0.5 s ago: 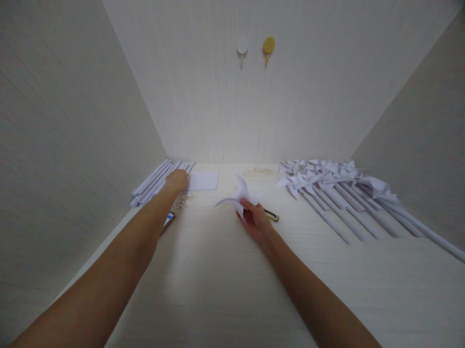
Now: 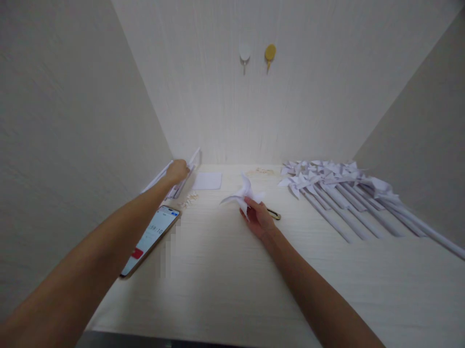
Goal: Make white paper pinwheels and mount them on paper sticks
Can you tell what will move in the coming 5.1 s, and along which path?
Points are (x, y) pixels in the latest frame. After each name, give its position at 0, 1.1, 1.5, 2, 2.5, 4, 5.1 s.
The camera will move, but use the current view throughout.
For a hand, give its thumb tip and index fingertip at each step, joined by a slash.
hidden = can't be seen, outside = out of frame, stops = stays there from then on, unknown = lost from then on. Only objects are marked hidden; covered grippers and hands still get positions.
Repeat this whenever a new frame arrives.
white paper pinwheel head: (243, 195) (254, 195) (254, 195) (253, 195) (253, 196) (247, 197) (243, 202)
rolled white paper stick: (185, 172) (217, 226) (213, 230) (209, 235) (209, 238) (212, 247) (215, 256)
left hand: (188, 171)/(188, 172) (222, 205)/(232, 213) (225, 211)/(231, 208) (219, 199)/(229, 205) (222, 203)/(227, 209) (220, 203)/(224, 202) (232, 214)/(237, 205)
right hand: (244, 198)/(249, 195) (252, 196)/(255, 196) (251, 197)/(255, 197) (251, 197)/(254, 197) (251, 198)/(254, 197) (245, 200)/(250, 198) (240, 203)/(242, 204)

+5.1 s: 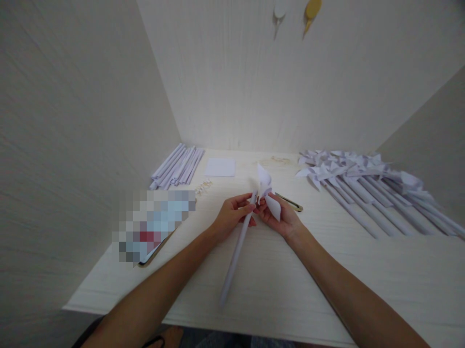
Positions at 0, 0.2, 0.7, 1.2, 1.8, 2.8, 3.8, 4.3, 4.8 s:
white paper pinwheel head: (266, 192) (264, 191) (260, 192) (258, 193) (255, 190) (237, 178) stops
rolled white paper stick: (238, 247) (238, 249) (239, 249) (239, 250) (240, 248) (234, 234) stops
left hand: (258, 205)/(258, 194) (259, 206)/(260, 196) (258, 206)/(260, 200) (257, 207)/(259, 204) (256, 203)/(255, 201) (241, 191)/(237, 193) stops
right hand: (263, 193)/(265, 194) (262, 193)/(263, 195) (260, 193)/(261, 194) (258, 196)/(260, 196) (263, 190)/(260, 193) (264, 192)/(262, 197) (261, 194)/(262, 201) stops

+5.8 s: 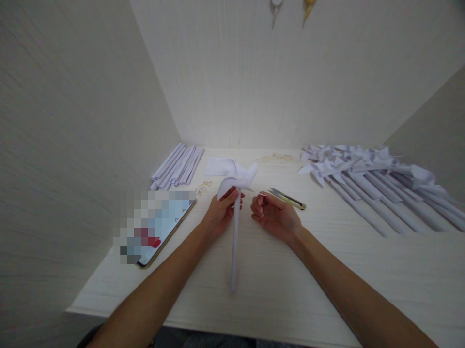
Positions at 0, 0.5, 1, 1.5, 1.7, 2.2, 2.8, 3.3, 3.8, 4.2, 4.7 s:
white paper pinwheel head: (237, 178) (237, 177) (237, 177) (236, 176) (236, 176) (226, 174) (224, 174) (228, 175) (221, 173) (233, 162) (311, 144)
rolled white paper stick: (235, 237) (236, 236) (236, 235) (236, 235) (237, 235) (235, 227) (233, 226) (240, 227) (238, 225) (245, 212) (349, 183)
left hand: (241, 192)/(238, 191) (241, 192)/(238, 190) (241, 191)/(237, 190) (240, 191)/(236, 190) (240, 191)/(236, 190) (232, 186)/(227, 185) (230, 185)/(225, 184) (233, 187)/(230, 187) (230, 186)/(227, 185) (246, 199)/(244, 192) (252, 205)/(250, 200)
right hand: (261, 194)/(263, 205) (261, 195)/(263, 205) (262, 195)/(262, 206) (262, 195)/(261, 208) (262, 196)/(261, 209) (229, 236)/(246, 241) (240, 241)/(245, 248) (243, 245)/(251, 251) (240, 237)/(249, 243) (243, 219)/(249, 223) (358, 200)/(352, 195)

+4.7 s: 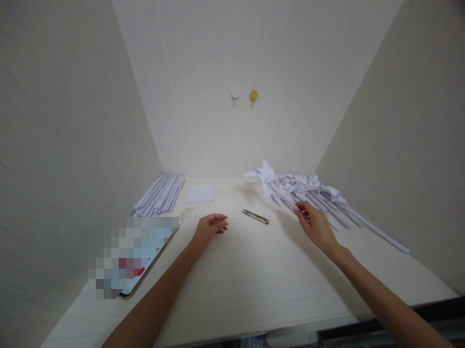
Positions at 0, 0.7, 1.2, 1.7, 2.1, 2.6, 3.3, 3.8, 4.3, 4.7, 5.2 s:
white paper pinwheel head: (264, 176) (318, 196) (323, 199) (327, 196) (327, 197) (327, 197) (322, 198) stops
rolled white paper stick: (287, 200) (338, 217) (346, 221) (349, 218) (349, 219) (349, 218) (339, 216) (339, 216) hidden hidden hidden
left hand: (228, 222)/(227, 219) (229, 222)/(227, 219) (229, 222)/(227, 220) (229, 223)/(227, 220) (229, 223)/(227, 220) (229, 223)/(227, 220) (227, 220)/(227, 223) (223, 215)/(220, 231) (213, 201)/(214, 203) (214, 197)/(209, 199) (214, 199)/(208, 199)
right hand: (295, 211)/(293, 208) (350, 227)/(348, 226) (356, 231)/(354, 229) (359, 227)/(359, 226) (359, 227)/(360, 227) (354, 226)/(361, 227) (346, 221)/(343, 225) (236, 228)/(241, 236) (229, 232)/(233, 238) (229, 229)/(234, 236) (229, 228)/(234, 236)

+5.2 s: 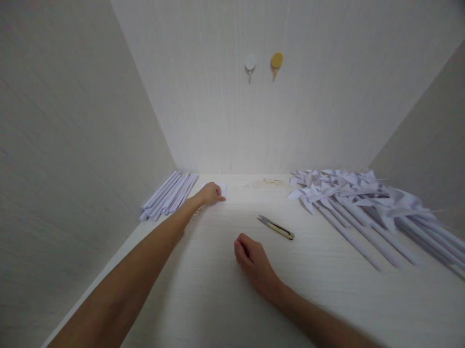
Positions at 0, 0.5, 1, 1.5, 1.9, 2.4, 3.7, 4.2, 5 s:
square white paper sheet: (217, 192) (217, 192) (217, 192) (216, 192) (213, 193) (216, 183) (242, 234) (239, 230) (243, 229)
left hand: (224, 200)/(218, 200) (224, 201)/(218, 201) (222, 198)/(219, 199) (217, 197)/(218, 201) (214, 192)/(215, 194) (214, 180)/(208, 180) (225, 232)/(219, 236) (220, 229)/(215, 232) (222, 240)/(221, 231)
right hand: (235, 244)/(240, 255) (235, 243)/(239, 255) (235, 243)/(239, 256) (235, 244)/(238, 255) (235, 244)/(239, 256) (233, 245)/(238, 256) (261, 228)/(264, 228) stops

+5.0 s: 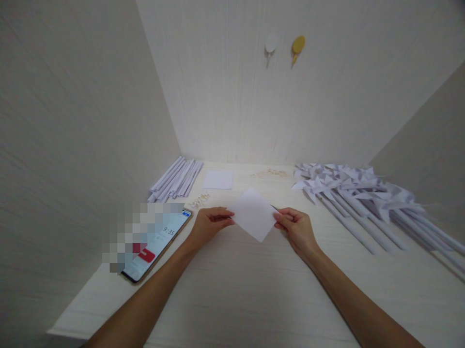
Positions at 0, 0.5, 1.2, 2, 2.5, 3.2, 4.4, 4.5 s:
square white paper sheet: (254, 214) (253, 211) (251, 206) (250, 205) (248, 203) (235, 209) (256, 241) (258, 245)
left hand: (235, 222)/(233, 215) (232, 216)/(232, 212) (232, 211)/(229, 215) (232, 210)/(230, 212) (227, 203)/(223, 200) (235, 206)/(235, 205) (260, 233)/(255, 235) (263, 237)/(258, 239)
right hand: (272, 214)/(274, 214) (276, 214)/(273, 210) (271, 214)/(274, 217) (270, 213)/(273, 216) (268, 213)/(269, 215) (244, 237)/(252, 238) (259, 222)/(258, 222) (261, 221)/(260, 220)

